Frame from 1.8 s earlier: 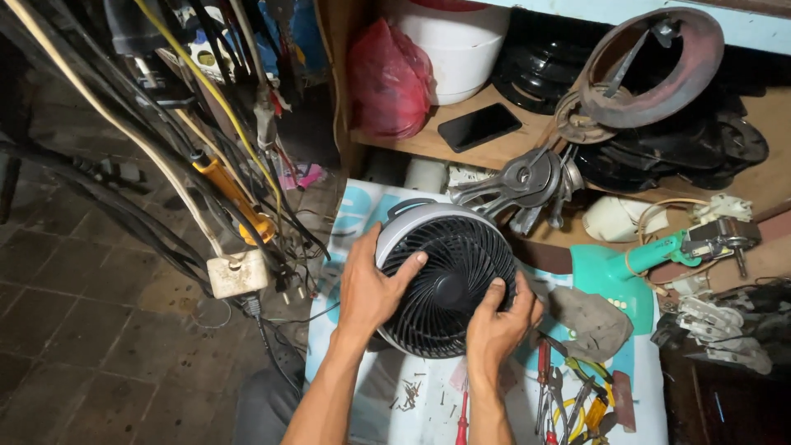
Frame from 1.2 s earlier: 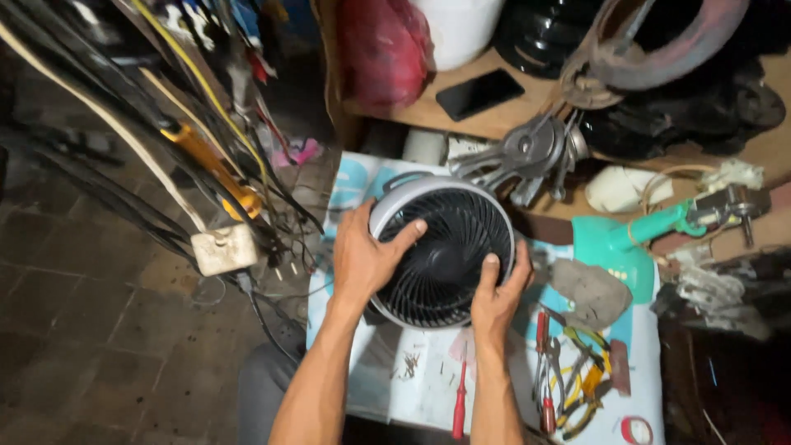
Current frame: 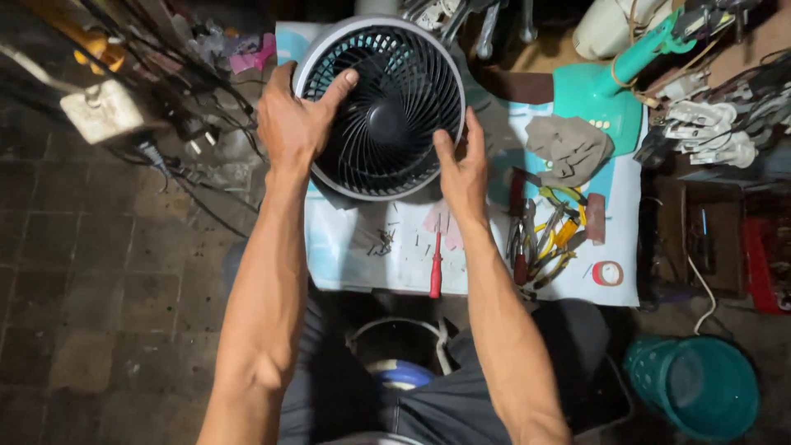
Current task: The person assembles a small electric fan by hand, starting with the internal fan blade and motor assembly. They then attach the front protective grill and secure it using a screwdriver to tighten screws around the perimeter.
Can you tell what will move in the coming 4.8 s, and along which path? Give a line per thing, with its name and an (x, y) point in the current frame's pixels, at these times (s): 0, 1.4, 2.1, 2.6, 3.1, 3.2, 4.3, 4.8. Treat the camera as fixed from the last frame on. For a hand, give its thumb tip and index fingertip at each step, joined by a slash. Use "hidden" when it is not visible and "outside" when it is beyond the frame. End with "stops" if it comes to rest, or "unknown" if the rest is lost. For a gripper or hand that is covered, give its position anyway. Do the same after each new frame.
small black and silver electric fan: (381, 111) (378, 132) stops
left hand: (350, 72)/(299, 68) (335, 310)/(334, 300) (374, 274)/(380, 261) (374, 271)/(377, 263) (369, 259)/(368, 253) (372, 259)/(368, 250) (377, 253)/(362, 238) (356, 253)/(345, 240)
right hand: (441, 134)/(471, 110) (430, 263)/(428, 252) (405, 270)/(403, 264) (397, 252)/(399, 251) (409, 249)/(409, 247) (410, 248)/(410, 247) (428, 240)/(425, 235) (429, 247)/(438, 242)

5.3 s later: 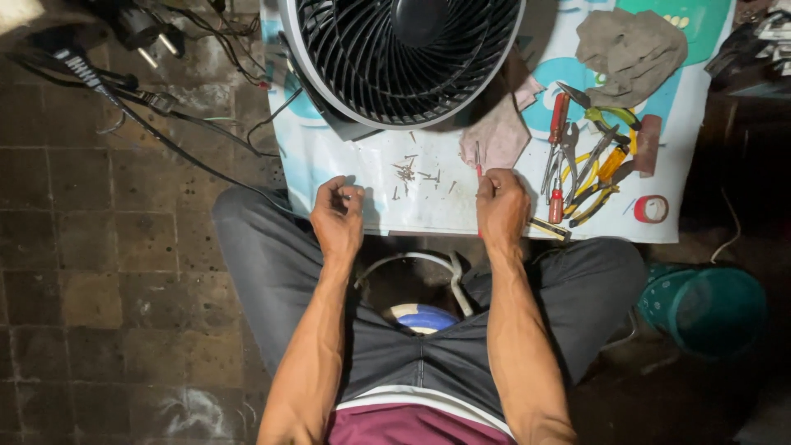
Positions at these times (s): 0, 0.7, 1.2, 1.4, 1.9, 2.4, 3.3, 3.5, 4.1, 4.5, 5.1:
large red-handled screwdriver: (554, 142) (554, 142) (554, 142) (554, 142) (554, 142) (554, 142) (554, 142) (556, 139) (569, 146) (466, 225) (485, 209)
thin red screwdriver: (480, 192) (478, 197) (483, 203) (502, 205) stops
pink cloth: (498, 133) (503, 125) (509, 114) (507, 128) stops
small metal screw: hidden hidden hidden hidden hidden hidden hidden (414, 213) (417, 195) (425, 183) (458, 152)
left hand: (360, 192)/(346, 180) (407, 206)/(403, 180) (404, 204)/(397, 177) (400, 206)/(394, 181) (398, 208)/(391, 185) (397, 193)/(394, 175) (408, 211)/(412, 213) (411, 214)/(418, 217) (417, 199)/(424, 197) (427, 188)/(434, 184) (468, 166)/(461, 153)
right hand: (488, 179)/(490, 173) (475, 168)/(482, 150) (498, 151)/(497, 142) (462, 155)/(462, 149) (479, 166)/(476, 158) (468, 148)/(467, 139) (563, 160)/(561, 143) (560, 152)/(551, 157) (571, 145)/(558, 148) (474, 229)/(463, 215) (485, 215)/(486, 204)

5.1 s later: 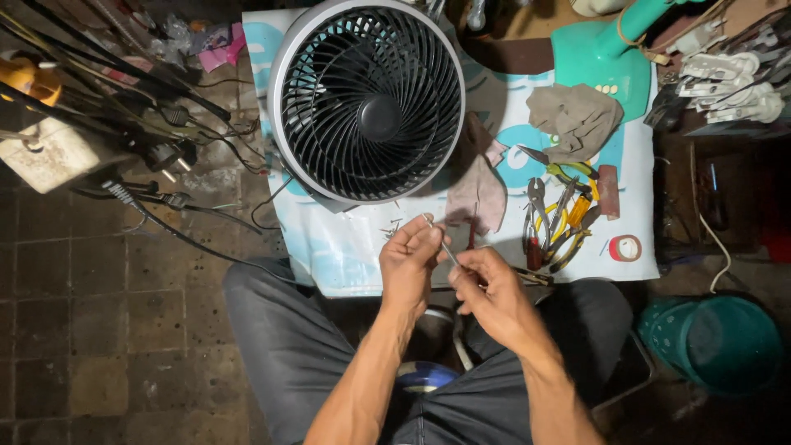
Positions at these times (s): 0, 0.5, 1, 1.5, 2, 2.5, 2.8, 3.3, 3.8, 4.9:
large red-handled screwdriver: (460, 267) (468, 236) (455, 218) (446, 221) (454, 220) (448, 208) (452, 210) (444, 215) (459, 215) (451, 213)
small metal screw: (429, 220) (426, 182) (421, 182) (401, 181) (398, 185) (398, 187) (398, 187) (388, 189) (402, 188) (400, 189)
left hand: (438, 231)/(432, 220) (434, 192)/(434, 183) (429, 189)/(430, 180) (436, 193)/(440, 182) (423, 193)/(438, 200) (420, 194)/(393, 171) (412, 195)/(383, 163) stops
right hand: (455, 274)/(457, 263) (470, 252)/(465, 220) (457, 241)/(452, 222) (442, 232)/(453, 218) (448, 231)/(459, 219) (450, 228)/(453, 212) (450, 224)/(463, 217) (436, 215)/(463, 229) (449, 227)/(471, 221) (448, 220)/(466, 218)

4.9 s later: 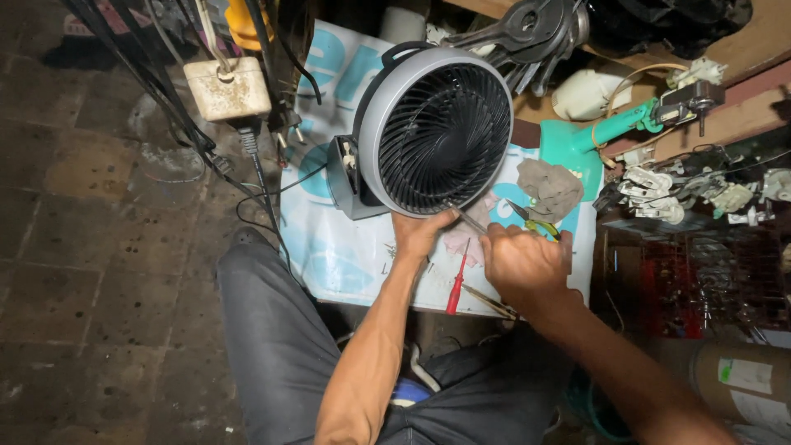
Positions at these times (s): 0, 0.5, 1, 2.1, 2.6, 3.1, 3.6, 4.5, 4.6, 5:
large red-handled screwdriver: (487, 235) (482, 231) (510, 243) (479, 220) (485, 213) (482, 220) (492, 228) (483, 214) (483, 213) (489, 218)
left hand: (460, 214)/(425, 182) (461, 213)/(425, 179) (460, 214)/(430, 180) (460, 215)/(427, 184) (445, 218)/(416, 189) (386, 249)/(373, 236) (358, 261)/(346, 252) (363, 258)/(351, 251) stops
right hand: (489, 240)/(499, 241) (483, 235)/(494, 224) (480, 228)/(479, 214) (451, 206)/(479, 198) (455, 203)/(488, 193) (459, 200)/(490, 197) (463, 207)/(497, 203) (452, 204)/(485, 189) (454, 205)/(485, 188) (461, 212)/(493, 190)

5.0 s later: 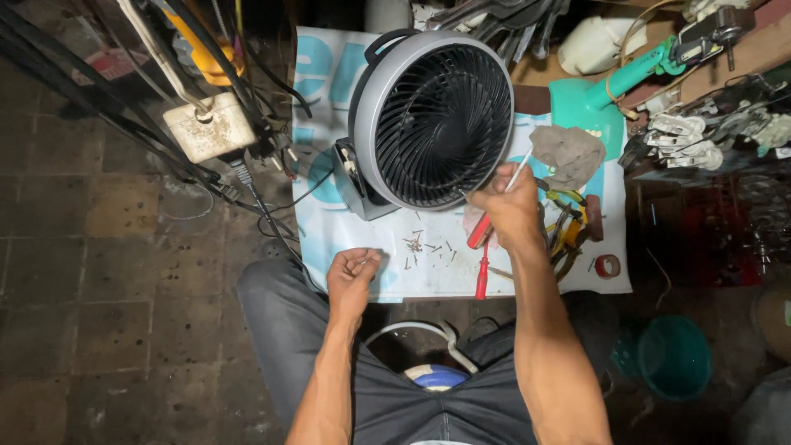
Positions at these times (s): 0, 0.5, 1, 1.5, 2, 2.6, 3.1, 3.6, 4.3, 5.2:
large red-handled screwdriver: (501, 200) (463, 256) (482, 352) (482, 348) (488, 329) (479, 327) (468, 331) (459, 315) (499, 253) (492, 220)
small metal screw: (463, 193) (433, 246) hidden hidden hidden hidden hidden hidden hidden hidden
small metal screw: hidden hidden hidden hidden (422, 280) (432, 296) (434, 293) (436, 267) (466, 217) (463, 191)
left hand: (378, 256)/(366, 253) (389, 272)/(385, 263) (415, 273)/(411, 262) (409, 274)/(412, 271) (422, 284)/(421, 278) (430, 292)/(432, 296) (433, 289)/(435, 294) (436, 273)/(444, 276) (465, 220)/(471, 211) (469, 198)/(466, 190)
right hand: (471, 199)/(501, 170) (440, 250)/(461, 233) (477, 351)/(464, 339) (475, 340)/(466, 320) (487, 338)/(480, 312) (484, 338)/(470, 316) (470, 334)/(457, 318) (459, 322)/(449, 311) (502, 257)/(495, 252) (490, 232)/(487, 224)

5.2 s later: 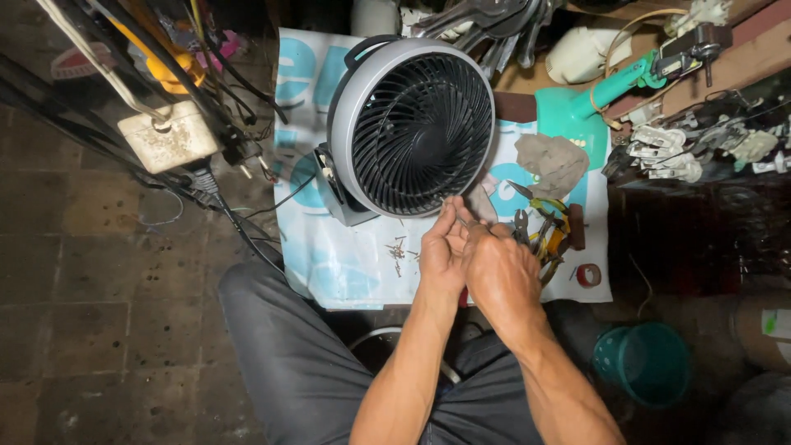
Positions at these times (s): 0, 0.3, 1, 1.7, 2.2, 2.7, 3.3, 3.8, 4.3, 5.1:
large red-handled screwdriver: (472, 231) (470, 229) (465, 229) (475, 238) (483, 233) (483, 228) (483, 224) (492, 225) (475, 216) (470, 215)
left hand: (452, 207)/(449, 198) (451, 206)/(450, 198) (450, 205)/(453, 200) (457, 208)/(465, 205) (456, 221)/(401, 192) (447, 211)/(411, 177) (450, 207)/(417, 179) (458, 207)/(422, 179) (453, 211)/(421, 181) (454, 207)/(434, 183)
right hand: (469, 244)/(468, 235) (469, 243)/(468, 235) (462, 240)/(465, 236) (473, 253)/(487, 226) (477, 249)/(493, 234) (485, 234)/(496, 235) (485, 222)/(501, 237) (486, 216)/(486, 235) (463, 221)/(473, 235) (451, 227)/(462, 224)

